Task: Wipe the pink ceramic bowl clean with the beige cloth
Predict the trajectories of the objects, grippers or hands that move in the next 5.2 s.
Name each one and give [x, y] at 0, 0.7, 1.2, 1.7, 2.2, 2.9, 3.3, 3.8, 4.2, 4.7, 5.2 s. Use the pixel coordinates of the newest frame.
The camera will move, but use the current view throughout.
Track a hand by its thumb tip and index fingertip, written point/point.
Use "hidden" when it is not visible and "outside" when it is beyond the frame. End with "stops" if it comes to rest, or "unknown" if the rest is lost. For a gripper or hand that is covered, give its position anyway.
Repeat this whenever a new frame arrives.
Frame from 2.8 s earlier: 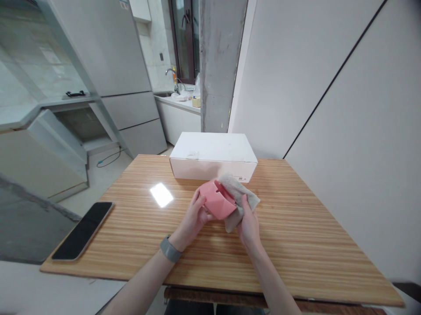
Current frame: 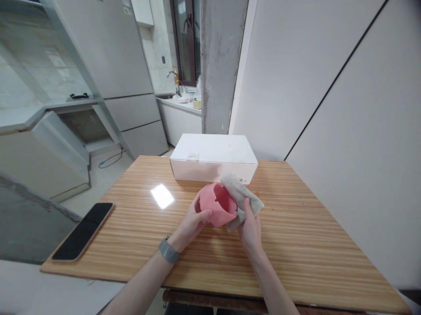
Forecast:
pink ceramic bowl: [218, 205] [211, 197] [215, 200] [210, 195] [215, 199] [214, 199] [211, 196] [216, 198] [215, 197] [213, 195] [216, 199]
beige cloth: [242, 199] [235, 193] [237, 195] [234, 197] [238, 197] [237, 197] [236, 197] [240, 197] [239, 198] [236, 198] [240, 196]
left hand: [213, 210]/[210, 186] [208, 201]/[199, 181] [205, 198]/[211, 188] [208, 203]/[197, 183] [201, 193]/[204, 180] [212, 207]/[207, 186] [215, 208]/[200, 182] [203, 194]/[212, 187] [204, 199]/[202, 186] [212, 204]/[205, 181] [206, 198]/[204, 182]
right hand: [246, 197]/[241, 192] [239, 191]/[235, 186] [240, 193]/[236, 189] [238, 194]/[234, 190] [242, 194]/[238, 189] [242, 194]/[237, 189] [240, 194]/[237, 190] [245, 195]/[242, 190] [243, 195]/[240, 189] [239, 195]/[237, 190] [244, 194]/[241, 189]

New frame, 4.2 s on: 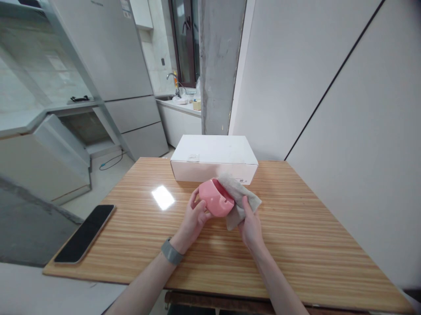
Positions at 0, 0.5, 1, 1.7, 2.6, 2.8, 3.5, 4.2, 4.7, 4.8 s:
pink ceramic bowl: [216, 198] [213, 196] [217, 199] [212, 197] [210, 197] [206, 193] [209, 196] [214, 195] [216, 203] [216, 202]
beige cloth: [239, 199] [237, 198] [240, 197] [236, 199] [237, 201] [240, 195] [230, 208] [237, 198] [239, 202] [239, 202]
left hand: [205, 200]/[202, 187] [213, 205]/[205, 183] [207, 199]/[205, 183] [219, 213]/[198, 183] [217, 210]/[197, 186] [199, 195]/[195, 188] [205, 200]/[196, 192] [204, 199]/[199, 185] [215, 208]/[205, 186] [214, 206]/[205, 186]
right hand: [244, 195]/[240, 190] [240, 196]/[237, 191] [244, 195]/[241, 190] [240, 197]/[236, 191] [245, 195]/[240, 191] [250, 195]/[240, 190] [236, 198]/[225, 195] [242, 191]/[232, 187] [244, 195]/[232, 193] [244, 196]/[233, 194]

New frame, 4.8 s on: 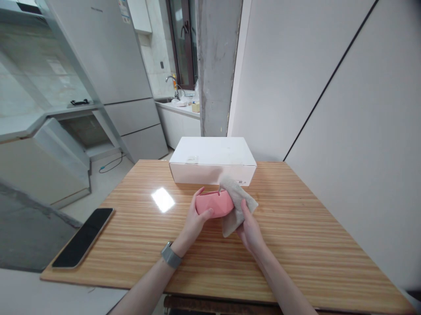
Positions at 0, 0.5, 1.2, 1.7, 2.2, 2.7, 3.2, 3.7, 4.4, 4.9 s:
left hand: [212, 208]/[203, 188] [212, 205]/[201, 189] [205, 203]/[210, 191] [209, 203]/[200, 187] [209, 209]/[204, 187] [216, 212]/[204, 187] [214, 213]/[204, 185] [216, 216]/[206, 192] [211, 205]/[199, 185] [217, 217]/[210, 189]
right hand: [242, 197]/[231, 195] [239, 199]/[230, 196] [244, 197]/[233, 195] [241, 199]/[233, 197] [247, 197]/[236, 194] [243, 197]/[232, 194] [249, 195]/[238, 193] [244, 197]/[232, 194] [242, 200]/[233, 196] [250, 194]/[236, 192]

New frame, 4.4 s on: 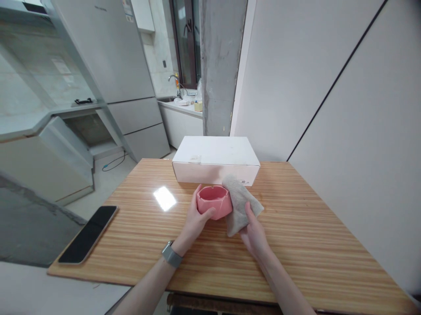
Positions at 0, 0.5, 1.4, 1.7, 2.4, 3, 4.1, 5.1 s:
pink ceramic bowl: [214, 202] [222, 208] [214, 202] [223, 201] [217, 203] [218, 201] [212, 202] [215, 207]
beige cloth: [240, 204] [248, 200] [239, 204] [249, 199] [243, 200] [244, 198] [237, 201] [240, 200]
left hand: [215, 205]/[202, 184] [220, 218]/[213, 189] [208, 198]/[203, 188] [211, 202]/[208, 186] [209, 201]/[209, 190] [207, 199]/[206, 187] [212, 202]/[201, 188] [203, 195]/[220, 198]
right hand: [246, 200]/[236, 196] [254, 195]/[240, 192] [244, 200]/[236, 196] [256, 196]/[245, 192] [250, 197]/[239, 193] [250, 199]/[243, 194] [239, 205]/[234, 199] [245, 200]/[238, 196]

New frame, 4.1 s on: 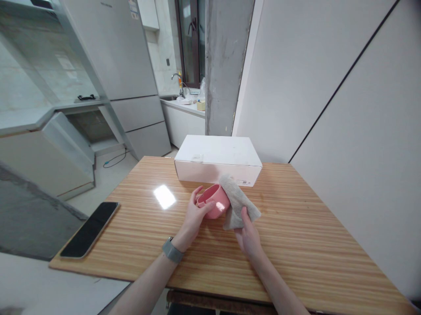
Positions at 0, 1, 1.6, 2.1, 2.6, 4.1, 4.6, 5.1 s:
pink ceramic bowl: [214, 201] [216, 207] [214, 201] [208, 196] [209, 195] [218, 205] [223, 211] [220, 211]
left hand: [214, 201]/[203, 187] [205, 194]/[221, 198] [202, 191]/[217, 190] [203, 192]/[211, 187] [208, 198]/[202, 186] [225, 216]/[211, 190] [223, 218]/[219, 194] [216, 212]/[223, 201]
right hand: [241, 205]/[235, 199] [247, 200]/[240, 196] [244, 200]/[237, 195] [239, 202]/[230, 196] [240, 202]/[230, 197] [247, 197]/[238, 193] [248, 195]/[239, 191] [250, 195]/[242, 190]

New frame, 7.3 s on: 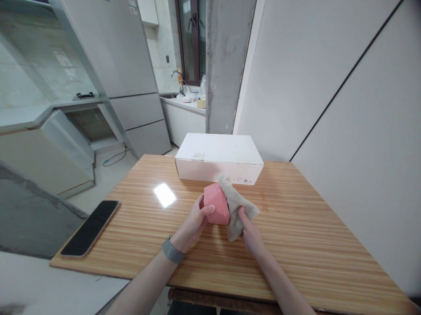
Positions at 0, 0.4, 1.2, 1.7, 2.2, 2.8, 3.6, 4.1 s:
pink ceramic bowl: [216, 203] [220, 208] [211, 196] [211, 196] [217, 203] [218, 207] stops
beige cloth: [237, 208] [241, 202] [234, 207] [236, 208] [244, 205] [246, 210] [296, 266] [293, 257]
left hand: [215, 206]/[216, 192] [216, 211]/[221, 194] [208, 198]/[209, 188] [211, 199]/[206, 187] [224, 213]/[211, 188] [219, 216]/[210, 182] [218, 212]/[208, 182] [221, 213]/[211, 183]
right hand: [237, 206]/[231, 201] [243, 199]/[234, 196] [238, 204]/[230, 201] [239, 208]/[230, 206] [249, 202]/[237, 201] [257, 197]/[242, 196] [292, 240]/[295, 232] [297, 236]/[312, 229]

